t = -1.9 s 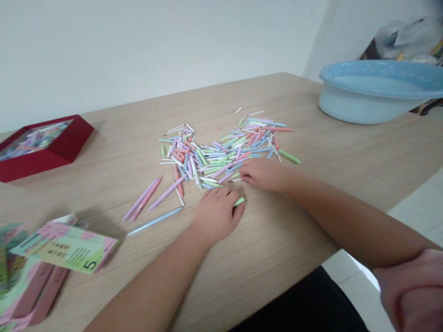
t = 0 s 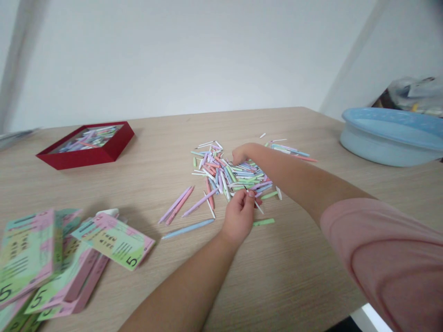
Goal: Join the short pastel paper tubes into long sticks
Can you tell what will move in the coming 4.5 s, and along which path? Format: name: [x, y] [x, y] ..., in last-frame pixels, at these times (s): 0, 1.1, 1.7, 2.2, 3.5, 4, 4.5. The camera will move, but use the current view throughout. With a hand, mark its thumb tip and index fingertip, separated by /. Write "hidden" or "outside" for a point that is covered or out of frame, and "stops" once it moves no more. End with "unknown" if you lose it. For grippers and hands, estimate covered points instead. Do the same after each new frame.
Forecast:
white pen refill: [256, 204] [258, 199] [261, 200] [262, 202] [267, 205] [267, 205] [276, 186]
left hand: [253, 191]/[257, 199] [262, 199]/[264, 199] [265, 202]/[266, 200] [265, 203]/[266, 200] [269, 206]/[271, 205] [268, 206]/[270, 203] [260, 202]/[255, 192]
right hand: [235, 168]/[236, 163] [278, 191]/[280, 192] [284, 190]/[285, 195] [280, 196]/[280, 196] [280, 204]/[275, 190] [274, 205]/[273, 204] [290, 182]/[288, 184]

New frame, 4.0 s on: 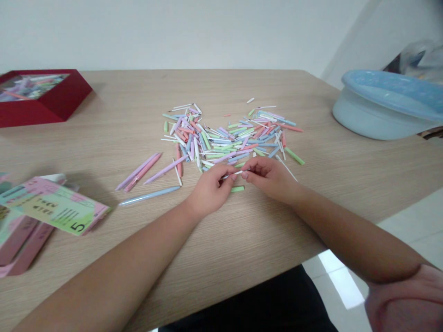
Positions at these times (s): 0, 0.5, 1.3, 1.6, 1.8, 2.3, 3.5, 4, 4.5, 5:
short green pen barrel: [237, 189] [237, 189] [232, 171] [233, 172] [235, 173] [238, 175] [239, 178] [238, 178] stops
white pen refill: [235, 174] [246, 154] [255, 163] [257, 162] [256, 166] [249, 171] [239, 169] [238, 169] [248, 169] [248, 170]
tapered green pen barrel: [243, 164] [243, 164] [243, 164] [243, 164] [243, 164] [243, 164] hidden [246, 162] [279, 149] [280, 154]
left hand: [236, 176]/[240, 173] [227, 171]/[225, 160] [230, 174]/[233, 173] [232, 175]/[234, 174] [233, 177]/[236, 174] [237, 178]/[240, 181] [240, 182]/[245, 178] [239, 181]/[244, 179] [237, 178]/[241, 181] [236, 178]/[240, 181]
right hand: [242, 174]/[241, 174] [260, 149]/[260, 152] [272, 157]/[271, 159] [276, 155]/[275, 158] [272, 161]/[270, 165] [250, 175]/[246, 171] [246, 170]/[238, 167] [250, 165]/[245, 164] [282, 152]/[277, 148] [281, 160]/[277, 152]

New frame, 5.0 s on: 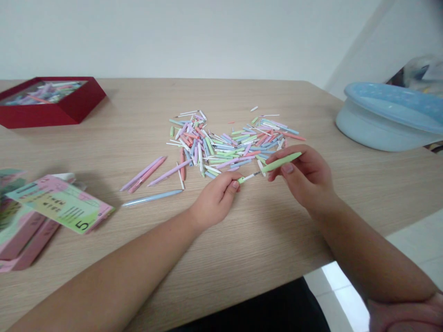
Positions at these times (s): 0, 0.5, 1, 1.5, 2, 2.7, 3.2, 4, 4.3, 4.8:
tapered green pen barrel: [282, 161] [284, 161] [280, 165] [259, 175] [258, 178] [254, 181] [255, 182] stops
right hand: [282, 168]/[278, 159] [284, 167]/[282, 158] [278, 172]/[275, 162] [260, 183]/[255, 173] [257, 183]/[257, 181] [256, 189]/[254, 181] [257, 186]/[260, 183] [254, 188]/[260, 190] [255, 188]/[254, 188] [251, 191]/[251, 186]

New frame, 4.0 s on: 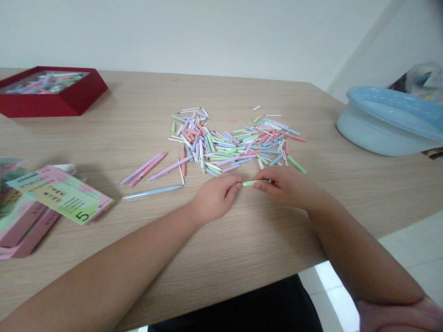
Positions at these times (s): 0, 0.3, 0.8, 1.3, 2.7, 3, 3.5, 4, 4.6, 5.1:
short green pen barrel: hidden hidden hidden hidden [251, 194] [253, 200] [257, 207] [233, 171] [164, 180] [155, 178]
tapered green pen barrel: [255, 183] [255, 183] [253, 183] [249, 184] [259, 167] [256, 171] [257, 175] [245, 158] [178, 175] [169, 169]
left hand: [241, 185]/[244, 185] [240, 186]/[244, 187] [239, 186]/[243, 185] [239, 187]/[240, 190] [252, 212]/[261, 186] [255, 217]/[261, 195] [256, 226]/[265, 201] [229, 183]/[237, 165] [166, 186]/[168, 176] [158, 180]/[162, 170]
right hand: [253, 186]/[259, 188] [254, 186]/[253, 187] [250, 189]/[250, 184] [250, 187]/[252, 189] [256, 158]/[257, 170] [253, 164]/[253, 175] [253, 168]/[251, 176] [272, 153]/[260, 156] [246, 170]/[245, 166] [250, 172]/[249, 164]

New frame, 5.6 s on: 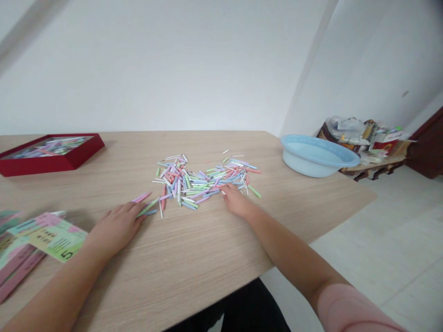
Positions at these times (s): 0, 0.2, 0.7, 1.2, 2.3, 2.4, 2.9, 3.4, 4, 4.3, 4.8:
short green pen barrel: [135, 224] [133, 228] [129, 239] stops
tapered green pen barrel: [154, 207] [154, 208] [151, 222] stops
right hand: [225, 196]/[218, 190] [226, 195]/[217, 188] [225, 197]/[218, 190] [223, 169]/[223, 167] [228, 172]/[227, 171] [226, 171]/[227, 172] [232, 174]/[229, 172] [231, 166]/[230, 166] [229, 157]/[232, 156] [223, 158]/[222, 157] [221, 152]/[222, 153]

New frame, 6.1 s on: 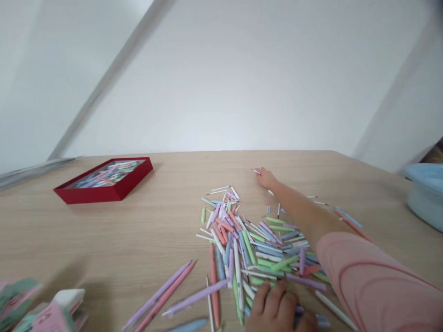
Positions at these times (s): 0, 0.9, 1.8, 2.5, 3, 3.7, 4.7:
white pen refill: [257, 172] [259, 191] [305, 242] [337, 289] [332, 319] outside outside
short blue pen barrel: [320, 321] [320, 321] [320, 321] [320, 321] [320, 321] [308, 303] outside
left hand: [303, 314]/[306, 312] outside/[320, 322] outside/[319, 322] [307, 321]/[299, 305] [307, 322]/[300, 305] [326, 331]/[308, 317] outside
right hand: [253, 176]/[254, 171] [254, 194]/[250, 190] [311, 220]/[288, 228] [346, 268]/[326, 271] [321, 321]/[316, 311] outside/[324, 323] outside

